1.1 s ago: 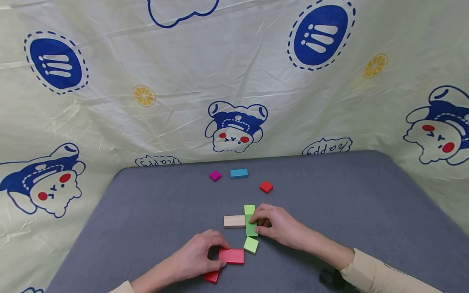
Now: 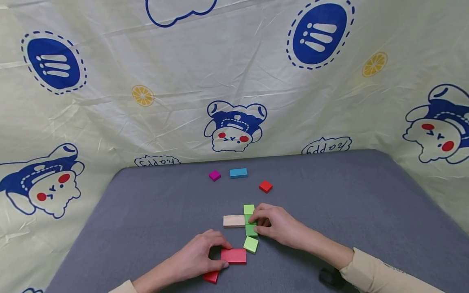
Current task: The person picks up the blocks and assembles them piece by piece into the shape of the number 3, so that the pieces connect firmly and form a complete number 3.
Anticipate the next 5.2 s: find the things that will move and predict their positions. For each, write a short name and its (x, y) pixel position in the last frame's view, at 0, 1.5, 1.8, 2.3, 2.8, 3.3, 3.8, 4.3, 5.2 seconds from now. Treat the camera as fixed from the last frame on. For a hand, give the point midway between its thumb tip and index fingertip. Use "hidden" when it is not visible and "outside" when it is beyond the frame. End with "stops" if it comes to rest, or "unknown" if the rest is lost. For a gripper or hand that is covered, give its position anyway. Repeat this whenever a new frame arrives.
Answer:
small red square block: (211, 275) (211, 274) (210, 272) (204, 252) (208, 244) (212, 246) stops
left hand: (240, 255) (225, 271) (223, 270) (216, 253) (219, 244) (223, 246) stops

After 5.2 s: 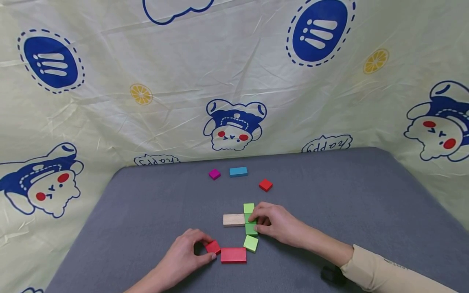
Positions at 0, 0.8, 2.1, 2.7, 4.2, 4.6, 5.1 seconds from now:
left hand: (224, 246) (221, 218) (236, 219) stops

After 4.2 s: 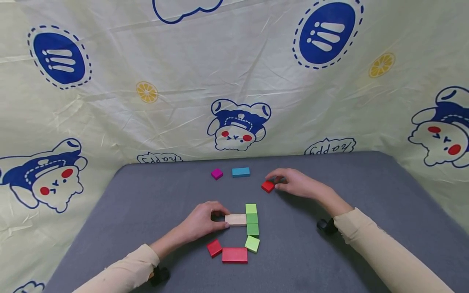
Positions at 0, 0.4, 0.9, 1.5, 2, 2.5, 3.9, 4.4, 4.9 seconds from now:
small red square block: (268, 186) (268, 186) (265, 189) (254, 194) (249, 196) stops
right hand: (279, 182) (277, 184) (275, 186) (263, 191) (258, 194) (258, 195) (260, 180) (257, 171) (254, 169)

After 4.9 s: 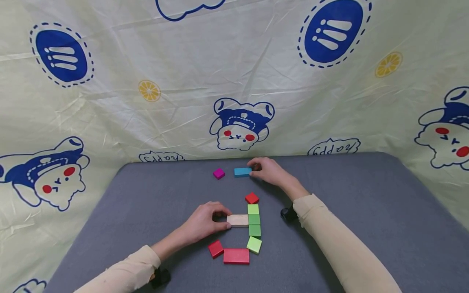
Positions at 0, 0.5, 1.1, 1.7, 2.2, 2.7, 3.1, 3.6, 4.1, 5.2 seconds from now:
blue rectangular block: (243, 172) (244, 172) (244, 175) (241, 181) (240, 188) stops
right hand: (257, 169) (255, 172) (256, 174) (254, 180) (252, 187) (251, 189) (251, 188) (251, 189) (251, 189) (261, 195)

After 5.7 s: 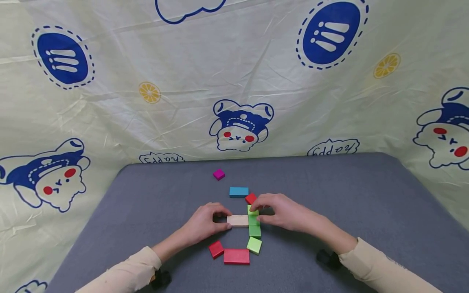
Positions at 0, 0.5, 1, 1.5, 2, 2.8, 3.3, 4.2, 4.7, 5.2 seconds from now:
small magenta square block: (219, 174) (219, 174) (219, 174) (219, 174) (219, 174) (219, 174) (219, 174) (219, 174) (219, 178) (220, 188)
left hand: (241, 219) (240, 219) (241, 219) (239, 217) (226, 199) (217, 180) (222, 176) (226, 175) (227, 179) (227, 188)
right hand: (262, 215) (261, 224) stops

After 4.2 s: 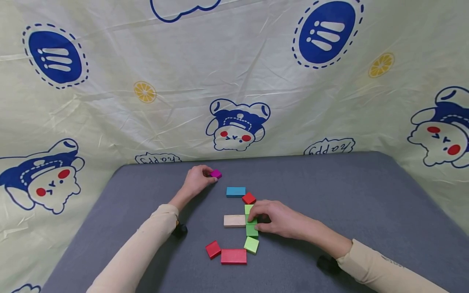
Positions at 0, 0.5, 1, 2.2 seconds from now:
small magenta square block: (216, 174) (216, 178) (217, 188) (220, 192)
left hand: (223, 175) (224, 179) (224, 188) (227, 192)

